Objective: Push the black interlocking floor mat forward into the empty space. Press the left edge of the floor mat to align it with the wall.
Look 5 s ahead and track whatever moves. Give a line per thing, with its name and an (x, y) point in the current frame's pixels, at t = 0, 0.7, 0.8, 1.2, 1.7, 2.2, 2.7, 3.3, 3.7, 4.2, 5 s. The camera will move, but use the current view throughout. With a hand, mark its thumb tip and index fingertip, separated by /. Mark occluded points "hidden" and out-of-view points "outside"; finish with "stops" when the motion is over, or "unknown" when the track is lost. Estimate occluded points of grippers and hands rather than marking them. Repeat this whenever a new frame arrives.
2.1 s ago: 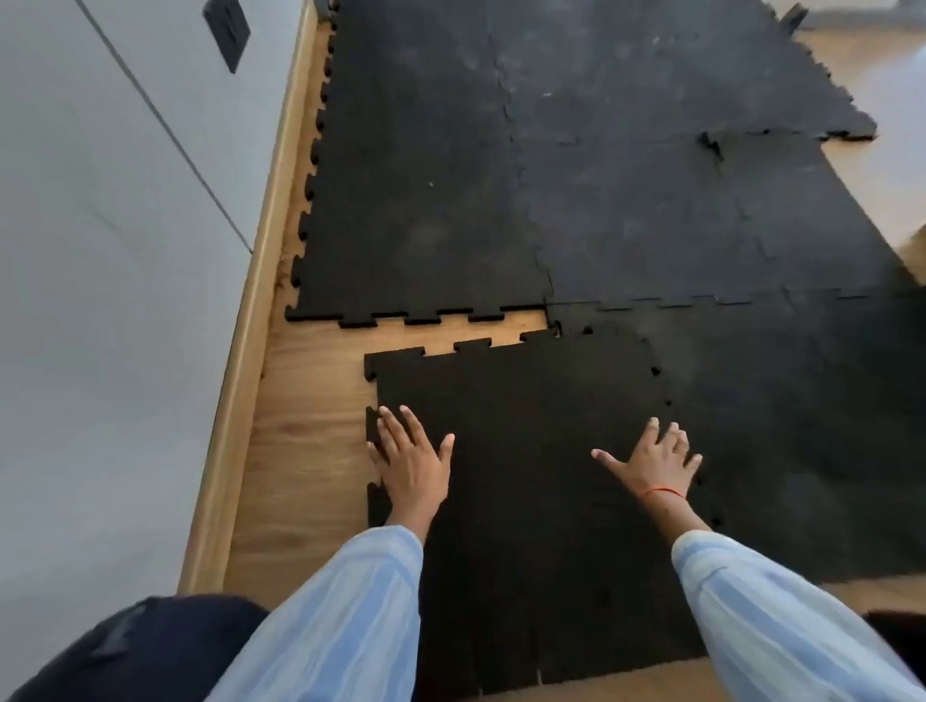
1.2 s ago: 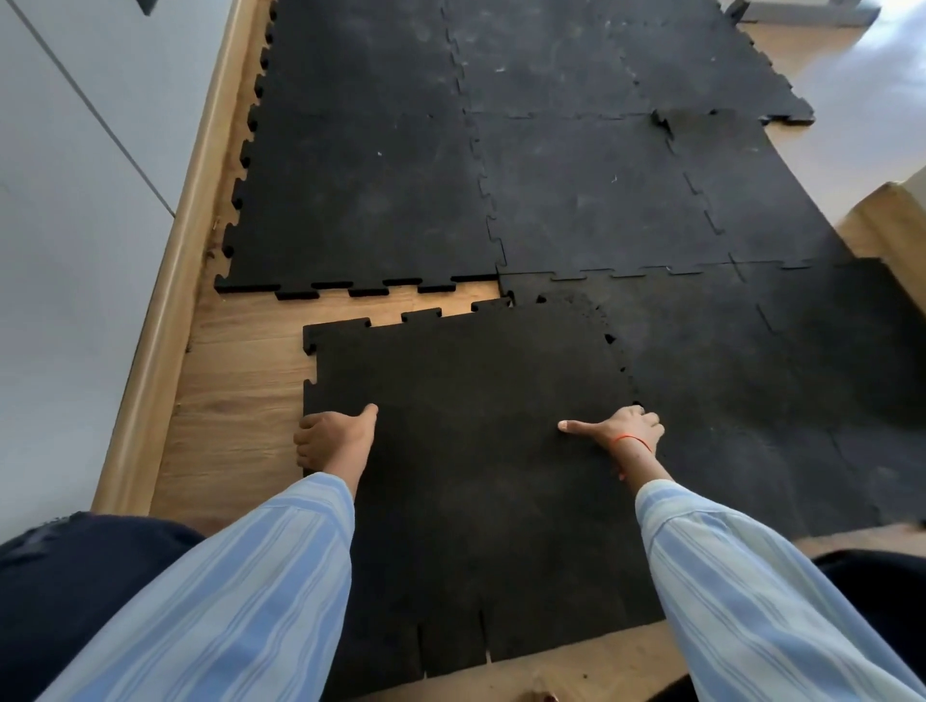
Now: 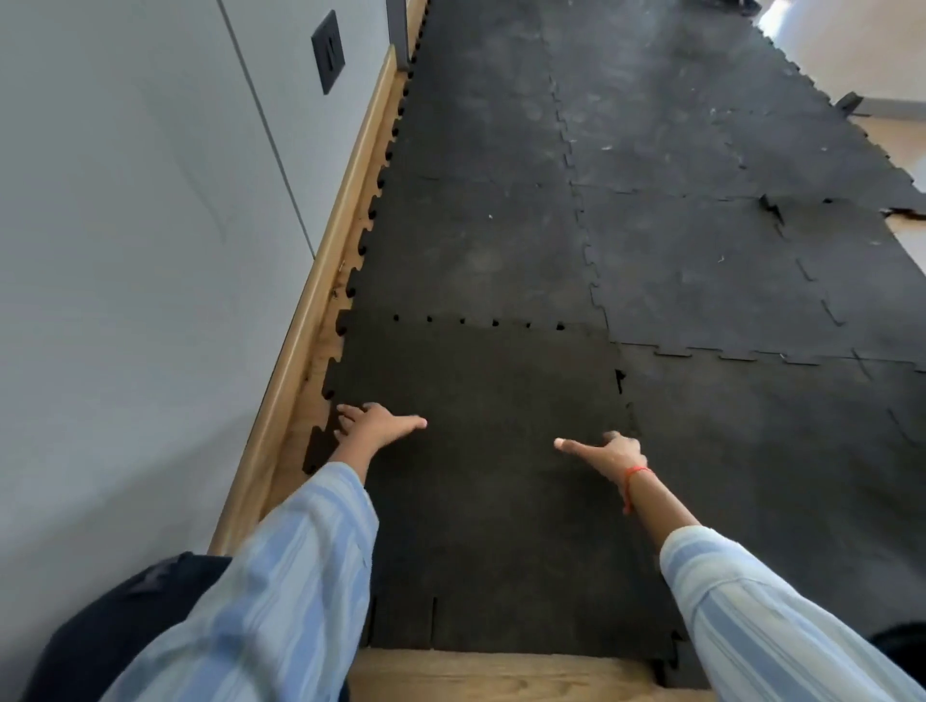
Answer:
black interlocking floor mat: (480, 468) (472, 466) (479, 465) (478, 460) (484, 442) (477, 451) (474, 453) (476, 463) (475, 460) (470, 463) (471, 467)
left hand: (424, 423)/(364, 406) (471, 475)/(453, 403) (468, 476)/(452, 402) (474, 461)/(451, 397) (425, 375)/(385, 309) (416, 386)/(378, 317) (413, 388)/(378, 319) (411, 398)/(377, 328) (409, 396)/(375, 327) (409, 394)/(362, 332) (406, 394)/(361, 331)
right hand: (556, 442)/(604, 444) (536, 451)/(574, 421) (524, 447)/(569, 408) (505, 441)/(553, 385) (506, 380)/(533, 315) (504, 391)/(532, 324) (504, 391)/(532, 325) (503, 399)/(532, 333) (494, 393)/(522, 330) (537, 381)/(618, 368) (545, 397)/(615, 379)

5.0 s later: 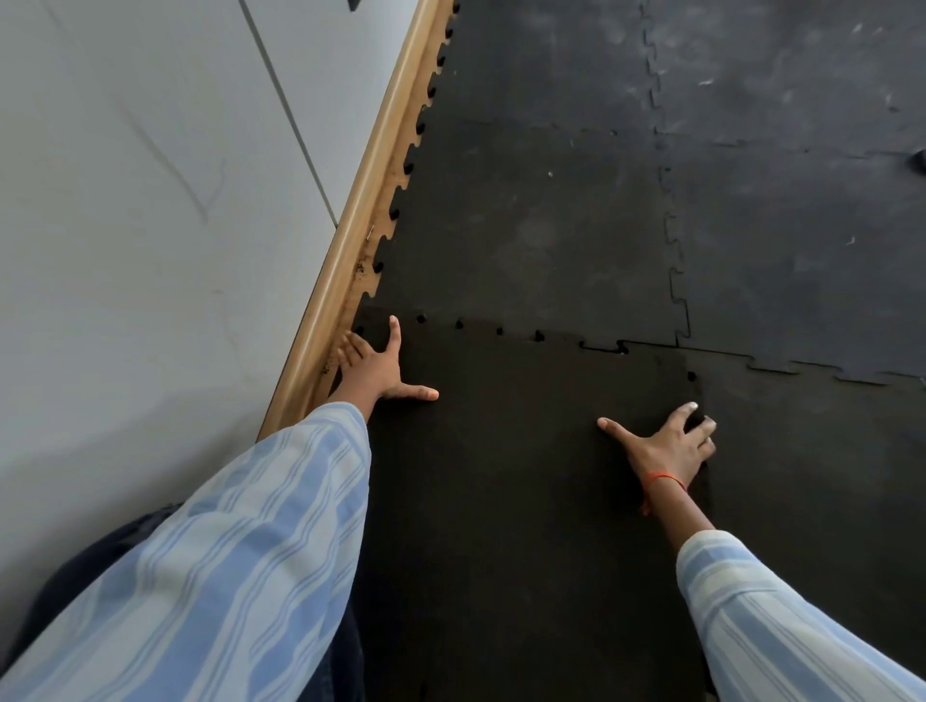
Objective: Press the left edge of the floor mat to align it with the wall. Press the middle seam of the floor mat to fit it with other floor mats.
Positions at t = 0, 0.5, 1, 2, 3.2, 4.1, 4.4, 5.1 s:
black interlocking floor mat: (506, 492) (505, 492) (506, 482) (503, 479) (499, 481) (495, 479) (493, 484) (493, 473)
left hand: (436, 397)/(388, 317) (434, 396)/(395, 318) (434, 396)/(418, 310) (434, 392)/(469, 325) (541, 383)/(539, 335) (541, 383)/(540, 331) (554, 394)/(540, 333) (554, 393)/(542, 333)
right hand: (603, 418)/(695, 401) (596, 437)/(689, 421) (492, 381)/(502, 328) (485, 371)/(491, 326) (539, 401)/(583, 339) (610, 384)/(673, 353) (636, 390)/(701, 410) (670, 368)/(689, 391)

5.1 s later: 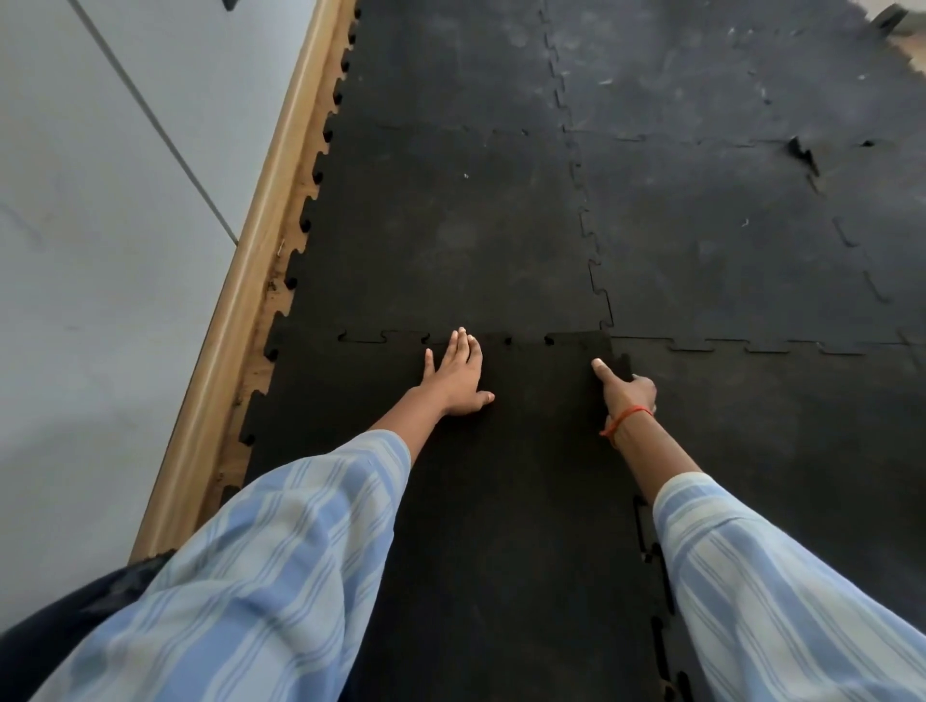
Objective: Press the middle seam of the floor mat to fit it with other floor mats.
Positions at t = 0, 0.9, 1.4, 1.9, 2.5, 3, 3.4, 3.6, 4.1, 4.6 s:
left hand: (488, 397)/(470, 336) (489, 392)/(477, 341) (490, 393)/(476, 340) (489, 396)/(476, 341) (491, 396)/(476, 341) (514, 403)/(511, 346) (558, 404)/(549, 342) (558, 401)/(546, 339) (569, 403)/(545, 339) (553, 386)/(546, 337)
right hand: (597, 359)/(619, 379) (507, 387)/(500, 338) (518, 355)/(513, 324) (507, 331)/(512, 328) (505, 362)/(503, 323) (562, 374)/(572, 338) (571, 376)/(577, 340) (572, 377)/(585, 342) (592, 398)/(638, 395) (608, 361)/(609, 389)

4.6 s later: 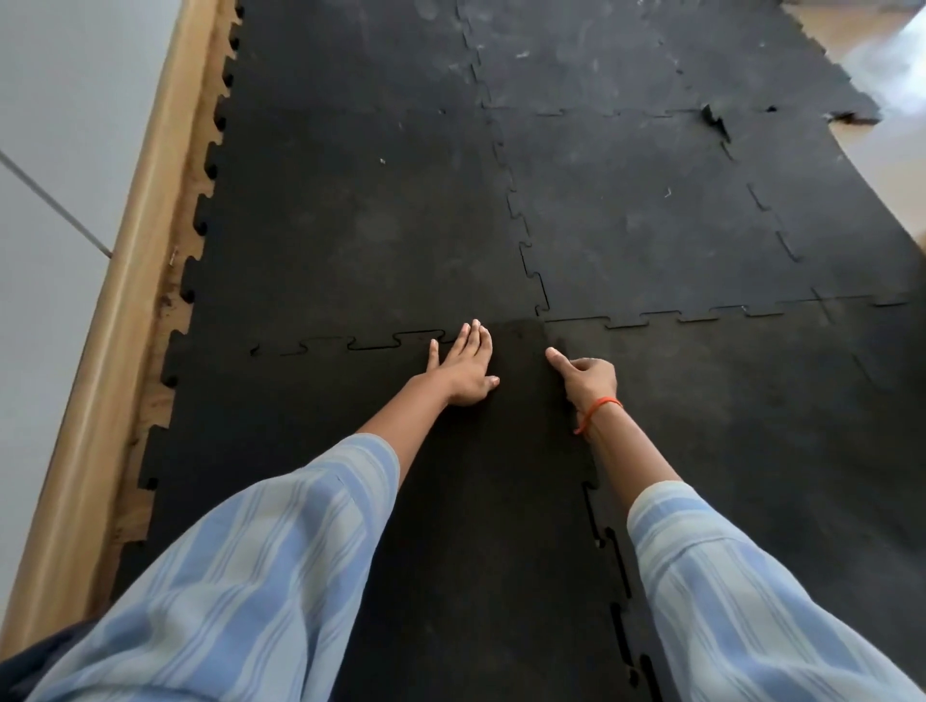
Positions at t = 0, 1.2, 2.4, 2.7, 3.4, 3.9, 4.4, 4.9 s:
black interlocking floor mat: (362, 499) (367, 499) (360, 498) (357, 507) (356, 543) (346, 536) (350, 546) (368, 523)
left hand: (493, 378)/(482, 327) (517, 375)/(518, 334) (530, 381)/(527, 338) (550, 406)/(542, 348) (563, 413)/(542, 353) (564, 416)/(545, 355) (563, 412)/(544, 351) (558, 411)/(557, 358)
right hand: (547, 345)/(550, 374) (545, 389)/(558, 354) (562, 379)/(567, 350) (586, 441)/(594, 421) (583, 634)/outside (615, 644)/outside (601, 644)/(672, 688) (559, 472)/(596, 440)

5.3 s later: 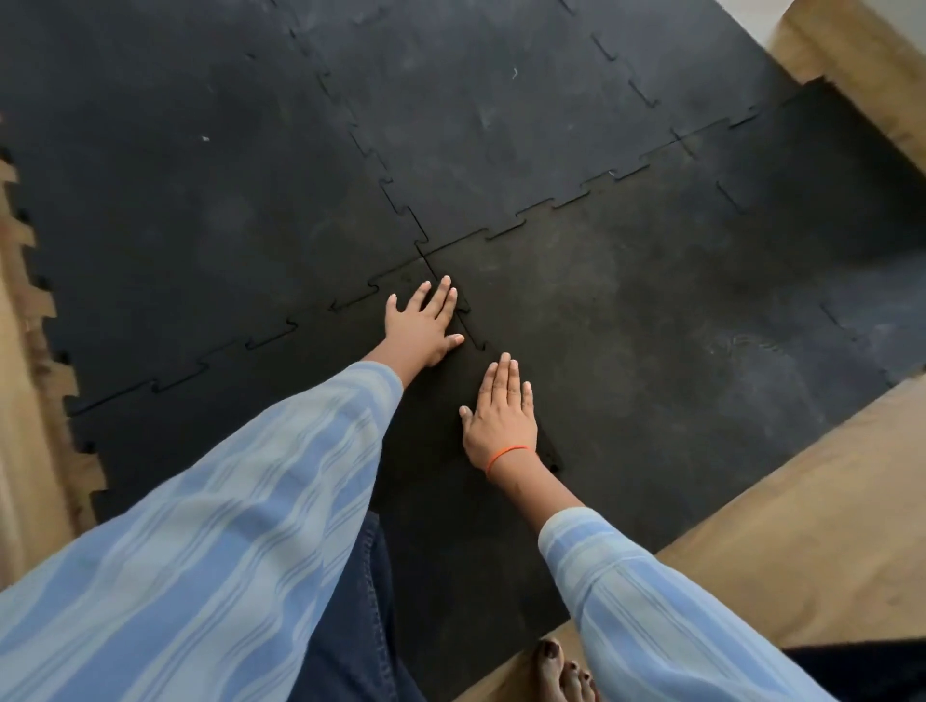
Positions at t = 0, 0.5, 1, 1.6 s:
left hand: (460, 333)/(452, 288) (477, 367)/(466, 317) (504, 399)/(482, 341) (523, 429)/(485, 350)
right hand: (467, 401)/(497, 361) (478, 423)/(502, 378) (503, 466)/(541, 426) (529, 492)/(566, 453)

